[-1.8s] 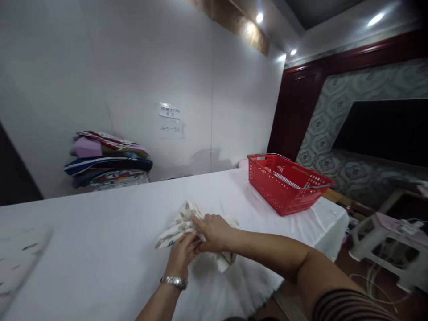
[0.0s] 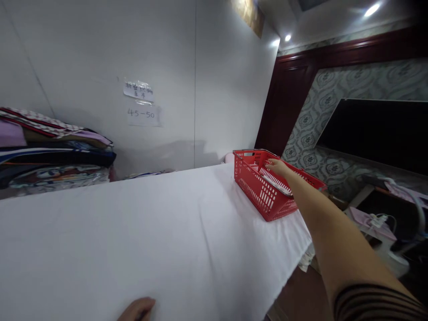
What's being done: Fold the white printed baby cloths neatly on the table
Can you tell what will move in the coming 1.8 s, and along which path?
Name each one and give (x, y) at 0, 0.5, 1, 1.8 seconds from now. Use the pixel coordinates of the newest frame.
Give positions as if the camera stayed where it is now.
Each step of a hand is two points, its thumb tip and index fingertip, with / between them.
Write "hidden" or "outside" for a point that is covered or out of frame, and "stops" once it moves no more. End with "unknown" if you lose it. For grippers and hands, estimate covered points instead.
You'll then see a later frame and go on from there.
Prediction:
right hand: (265, 165)/(265, 162) (263, 183)/(262, 179) (279, 186)/(277, 181) (277, 184)/(274, 179)

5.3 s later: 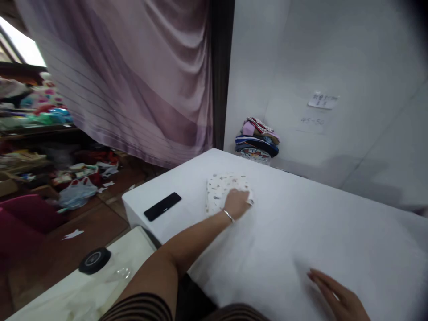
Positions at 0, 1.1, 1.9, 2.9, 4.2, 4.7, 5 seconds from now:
large white printed baby cloth: (226, 192) (280, 242) (283, 244) (282, 244) (291, 224) (283, 188) (290, 171)
left hand: (249, 207)/(247, 202) (253, 231)/(248, 232) (268, 239)/(258, 225) (268, 242)/(268, 234) (242, 189)/(240, 180) unknown

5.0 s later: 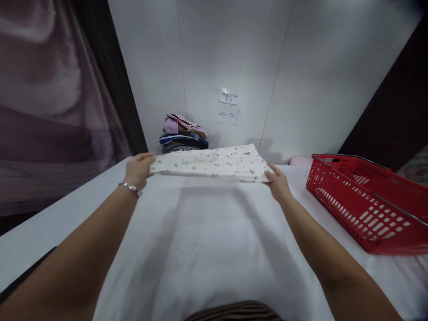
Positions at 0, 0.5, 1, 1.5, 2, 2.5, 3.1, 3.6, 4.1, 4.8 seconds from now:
large white printed baby cloth: (211, 164) (213, 194) (208, 200) (212, 202) (213, 204) (206, 205) (192, 195) (211, 191) (215, 227) (217, 229)
left hand: (154, 151)/(152, 147) (199, 205)/(200, 200) (244, 219)/(246, 224) (233, 199)/(232, 206) (199, 199)/(201, 202) (168, 197)/(172, 197) (118, 145)/(123, 149) unknown
right hand: (264, 173)/(266, 165) (255, 207)/(257, 202) (255, 228)/(254, 219) (262, 225)/(259, 216) (254, 213)/(252, 204) (239, 207)/(239, 208) (265, 207)/(269, 215) (336, 171)/(334, 176) (335, 216)/(340, 225) (254, 224)/(252, 227)

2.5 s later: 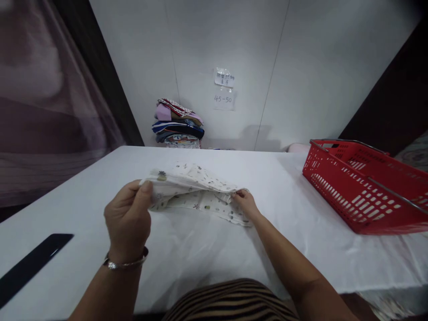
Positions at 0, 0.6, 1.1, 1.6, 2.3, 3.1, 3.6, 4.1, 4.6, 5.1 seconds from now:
large white printed baby cloth: (197, 193) (180, 183) (206, 179) (210, 213) (212, 215) (216, 216) (211, 214) (206, 217) (206, 216) (194, 218)
left hand: (150, 185)/(155, 185) (91, 130)/(100, 135) unknown
right hand: (233, 194)/(233, 195) (257, 193)/(261, 201) (332, 156)/(330, 161) (327, 201)/(331, 209) (247, 210)/(245, 212) (252, 193)/(250, 192) (263, 217)/(263, 221) (242, 198)/(239, 195) (251, 188)/(249, 188) (267, 248)/(259, 246)

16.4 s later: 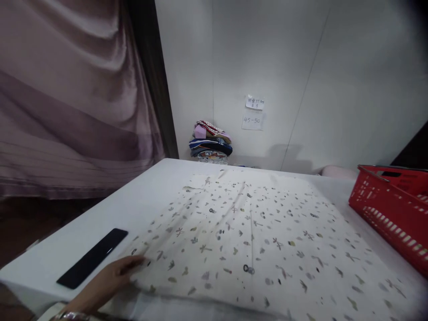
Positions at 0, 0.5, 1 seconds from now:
large white printed baby cloth: (254, 241) (251, 229) (250, 216)
left hand: (129, 275)/(145, 260) (185, 194)/(181, 188) (197, 179)/(196, 178)

